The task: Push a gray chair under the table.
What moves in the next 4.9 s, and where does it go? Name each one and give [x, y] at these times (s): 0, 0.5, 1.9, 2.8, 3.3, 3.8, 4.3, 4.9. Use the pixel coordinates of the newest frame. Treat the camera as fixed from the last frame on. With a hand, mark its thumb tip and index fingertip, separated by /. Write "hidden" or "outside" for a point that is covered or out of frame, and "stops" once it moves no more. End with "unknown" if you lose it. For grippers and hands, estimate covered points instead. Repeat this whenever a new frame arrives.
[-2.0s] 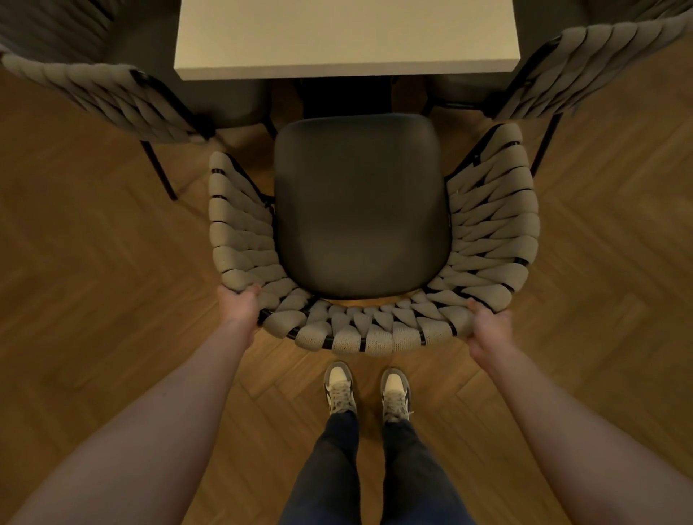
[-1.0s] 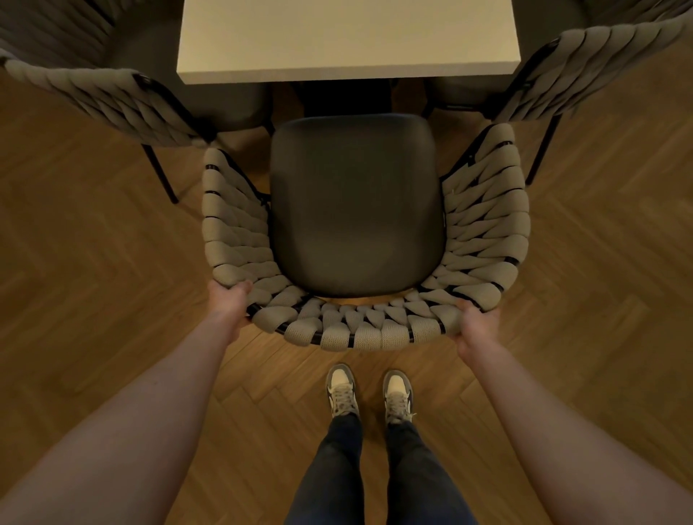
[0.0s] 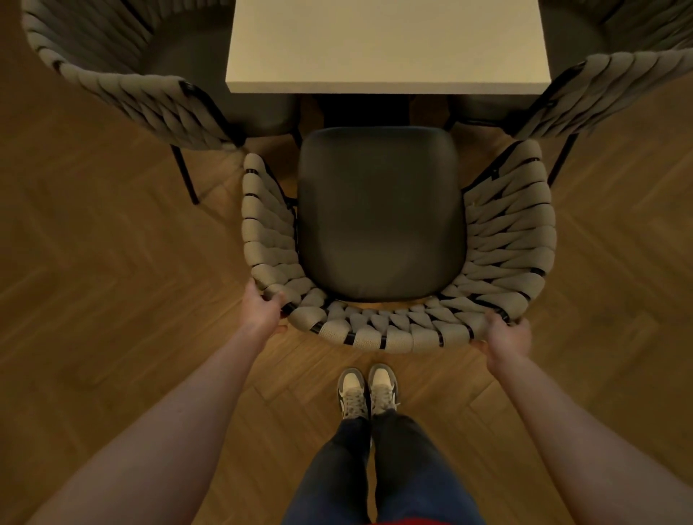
gray chair with woven backrest: [387, 238] [389, 242] outside stops
gray chair with woven backrest: [168, 69] [168, 69] [168, 69] [168, 69] [174, 36] [187, 49] [191, 62] [179, 50]
left hand: [282, 294]/[262, 272] [280, 297]/[261, 279] [41, 243]/[53, 245] outside outside outside outside outside
right hand: [489, 312]/[508, 314] [487, 314]/[514, 318] [134, 248]/[147, 236] outside outside outside outside/[63, 6] outside

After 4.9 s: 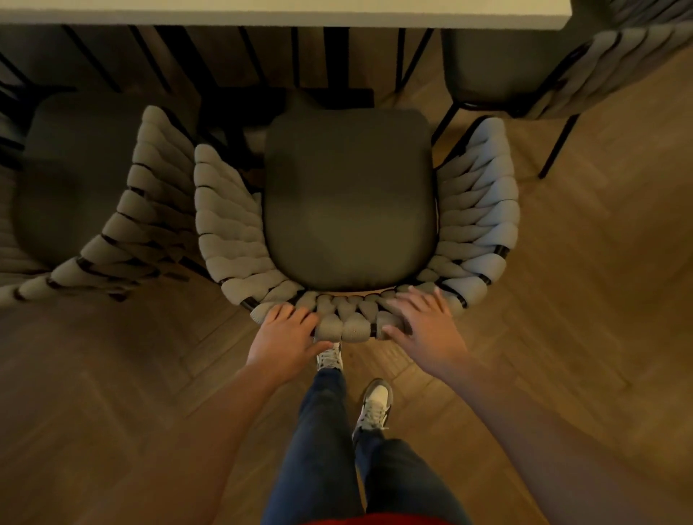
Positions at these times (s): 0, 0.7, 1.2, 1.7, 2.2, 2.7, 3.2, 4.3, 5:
gray chair with woven backrest: [352, 222] [352, 222] [357, 210] [352, 212] [354, 211] [354, 213] [354, 211] [374, 202] [374, 202]
left hand: [333, 338]/[314, 323] [245, 271]/[227, 279] [252, 249]/[235, 253] [242, 249]/[225, 254] [244, 249]/[229, 255] [245, 252]/[229, 255] [245, 251]/[230, 254] [12, 373]/[30, 367] outside
right hand: [384, 321]/[387, 294] [455, 274]/[461, 282] [457, 257]/[458, 262] [449, 265]/[453, 272] [450, 264]/[453, 272] [449, 264]/[453, 270] [449, 264]/[457, 273] [198, 341]/[206, 336] [71, 251]/[113, 258]

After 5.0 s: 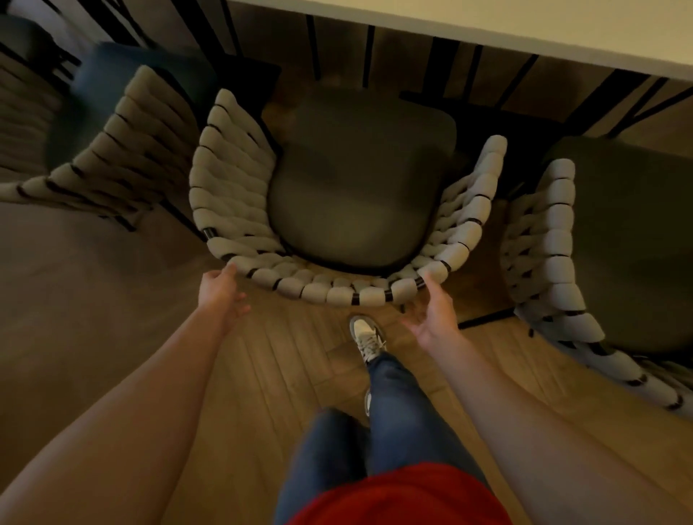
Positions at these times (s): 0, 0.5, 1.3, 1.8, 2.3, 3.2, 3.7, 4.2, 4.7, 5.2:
gray chair with woven backrest: [349, 202] [348, 202] [354, 209] [360, 206] [363, 207] [351, 205] [352, 205] [351, 204] [350, 204] [344, 203]
left hand: [233, 260]/[229, 269] [215, 209]/[201, 222] [227, 203]/[216, 206] [233, 198]/[219, 205] [238, 205]/[228, 209] [229, 204]/[218, 213] [230, 208]/[219, 214] [232, 209]/[222, 216] [234, 214]/[221, 219] [214, 219]/[210, 225]
right hand: [418, 274]/[425, 282] [403, 264]/[426, 282] [403, 286]/[425, 290] [414, 279]/[436, 284] [418, 281]/[440, 285] [411, 281]/[433, 285] [415, 281]/[434, 289] [417, 281]/[435, 287] [419, 281]/[437, 288] [420, 283]/[440, 290]

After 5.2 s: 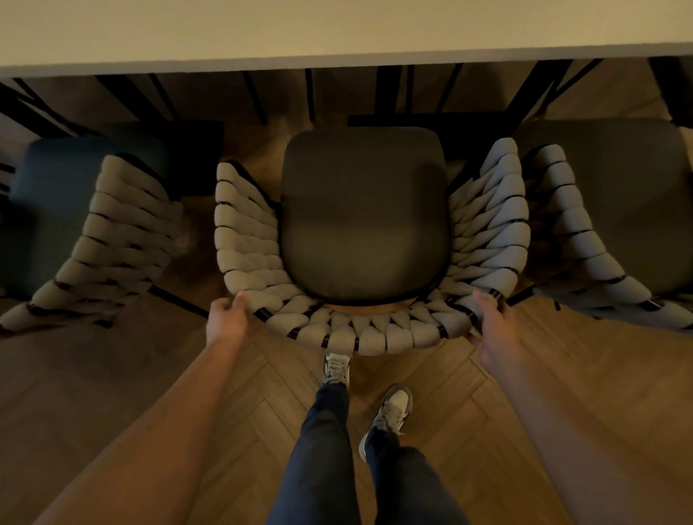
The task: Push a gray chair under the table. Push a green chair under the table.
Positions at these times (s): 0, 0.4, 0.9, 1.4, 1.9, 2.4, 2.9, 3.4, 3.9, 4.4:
gray chair with woven backrest: [368, 238] [365, 243] [367, 239] [371, 234] [382, 229] stops
green chair with woven backrest: [78, 227] [78, 227] [78, 227] [78, 227] [78, 227] [78, 227] [78, 227] [87, 239] [82, 243] [88, 244]
left hand: [240, 292]/[232, 299] [251, 323]/[235, 318] [264, 308]/[242, 294] [261, 307]/[240, 291] [158, 345]/[167, 343] outside outside outside outside outside
right hand: [472, 295]/[486, 295] [447, 324]/[458, 320] [446, 318]/[475, 311] [443, 317]/[473, 314] [341, 346]/[350, 345] [122, 344]/[135, 341] [25, 297]/[62, 301] [43, 284]/[73, 292] [35, 297]/[84, 298] [58, 296]/[102, 296]

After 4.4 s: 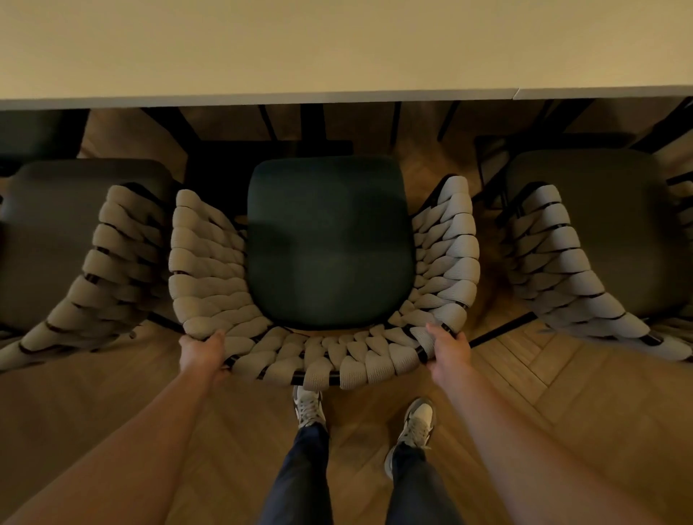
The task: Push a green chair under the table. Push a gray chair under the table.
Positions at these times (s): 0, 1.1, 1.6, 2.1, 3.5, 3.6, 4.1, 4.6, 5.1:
green chair with woven backrest: [328, 268] [347, 272] [346, 272] [347, 271] [375, 258] stops
gray chair with woven backrest: [74, 262] [74, 262] [74, 262] [74, 262] [74, 262] [74, 262] [74, 262] [58, 270] [94, 277]
left hand: [220, 330]/[195, 336] [243, 332]/[219, 334] [244, 333]/[221, 336] [243, 333]/[216, 338] outside/[3, 428] outside outside outside outside
right hand: [423, 327]/[440, 324] [445, 335]/[462, 332] [447, 334]/[463, 332] [447, 335]/[463, 332] [195, 441]/[202, 431] [150, 440]/[162, 431] outside/[60, 347] [36, 337]/[86, 324] [85, 345]/[131, 331]

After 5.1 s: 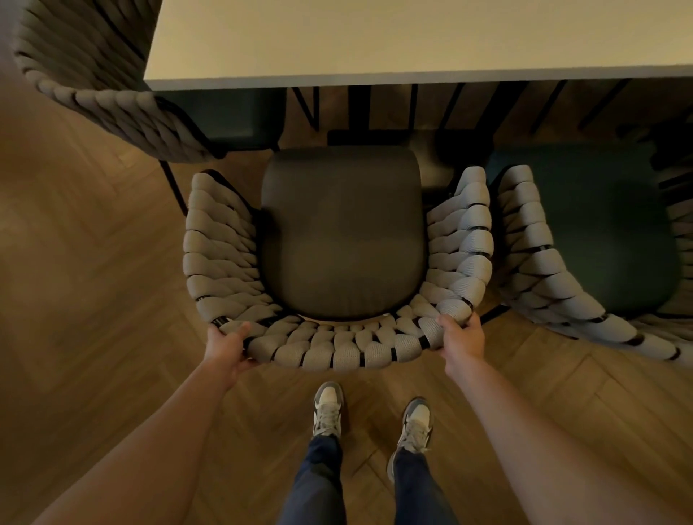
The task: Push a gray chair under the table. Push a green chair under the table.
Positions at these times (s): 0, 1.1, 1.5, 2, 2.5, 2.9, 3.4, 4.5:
gray chair with woven backrest: [341, 257] [347, 256] [349, 253] [349, 251] [348, 252] [349, 252] [354, 249] [395, 263]
left hand: [250, 326]/[229, 318] [259, 326]/[240, 320] [264, 323]/[245, 317] [264, 324]/[243, 318] [263, 323]/[243, 317] [263, 324]/[241, 317] [242, 326]/[234, 322] [34, 232]/[46, 233]
right hand: [433, 317]/[458, 306] [445, 316]/[462, 301] [450, 310]/[465, 296] [451, 311]/[466, 296] [449, 309]/[465, 296] [450, 310]/[465, 296] [464, 301]/[493, 292] [122, 217]/[130, 211]

